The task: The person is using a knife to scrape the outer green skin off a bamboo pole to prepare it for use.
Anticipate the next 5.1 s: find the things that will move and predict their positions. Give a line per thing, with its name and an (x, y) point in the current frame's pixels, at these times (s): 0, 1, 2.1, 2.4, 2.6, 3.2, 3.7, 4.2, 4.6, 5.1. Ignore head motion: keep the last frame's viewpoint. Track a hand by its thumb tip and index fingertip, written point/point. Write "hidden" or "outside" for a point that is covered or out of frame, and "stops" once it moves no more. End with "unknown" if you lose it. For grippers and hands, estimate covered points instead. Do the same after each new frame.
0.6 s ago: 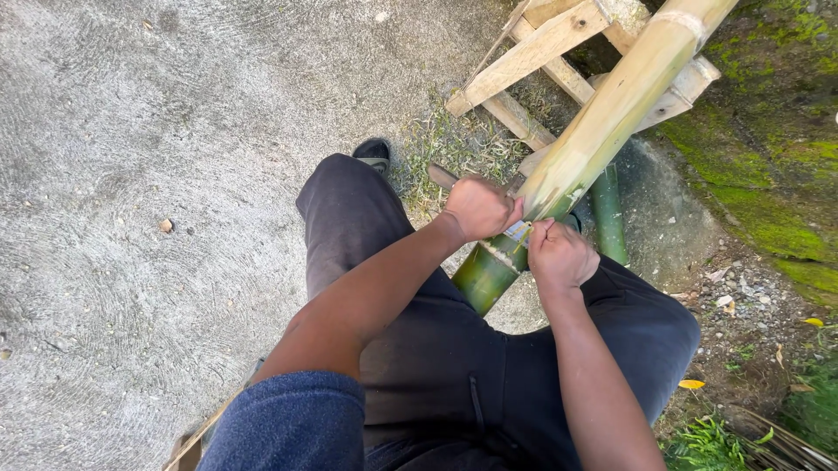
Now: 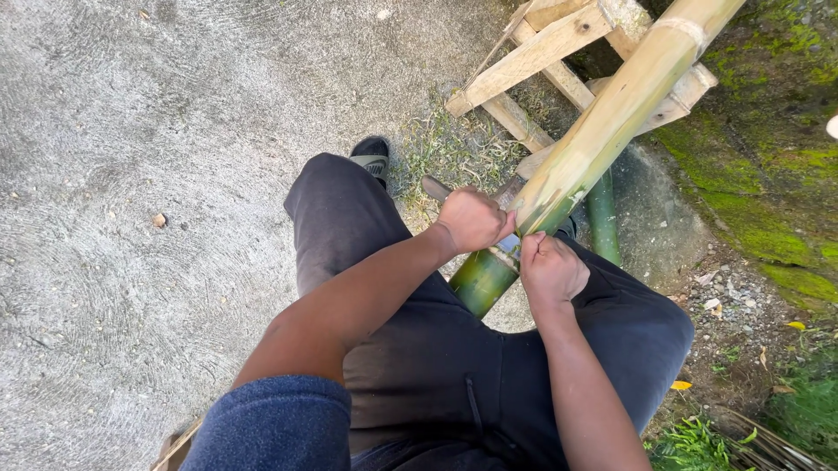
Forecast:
knife with steel blade and wooden handle: (504, 239) (556, 178) (521, 225) (513, 242) (531, 227) (551, 170) (551, 177) (546, 187) (540, 198) (525, 218)
left hand: (515, 215)/(485, 228) (566, 147)/(532, 164) (529, 197)/(499, 211) (520, 215)/(490, 227) (538, 197)/(504, 209) (558, 138)/(523, 161) (558, 143)/(526, 166) (551, 154)/(518, 175) (545, 167)/(513, 187) (529, 189)/(500, 207)
right hand: (541, 230)/(537, 253) (596, 166)/(591, 190) (556, 214)/(552, 234) (546, 229)/(544, 251) (564, 215)/(559, 239) (589, 155)/(584, 177) (588, 161)/(584, 187) (583, 171)/(579, 197) (577, 183)/(574, 207) (559, 204)/(557, 227)

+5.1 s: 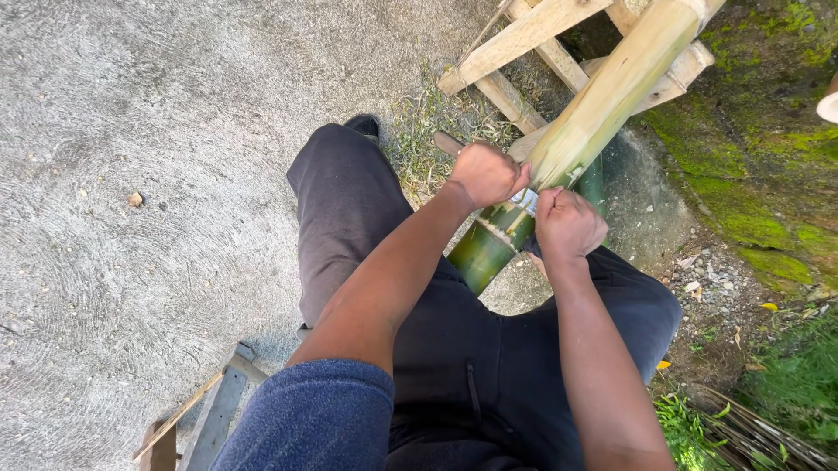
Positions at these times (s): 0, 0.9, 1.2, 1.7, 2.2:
knife with steel blade and wooden handle: (522, 199) (520, 211) (520, 214) (518, 218) (501, 241)
left hand: (529, 168)/(496, 186) (529, 182)/(498, 196) (529, 182)/(498, 197) (527, 188)/(496, 202) (511, 208)/(476, 223)
right hand: (559, 186)/(555, 209) (556, 200)/(552, 221) (556, 202)/(552, 222) (554, 206)/(551, 229) (531, 233)/(533, 253)

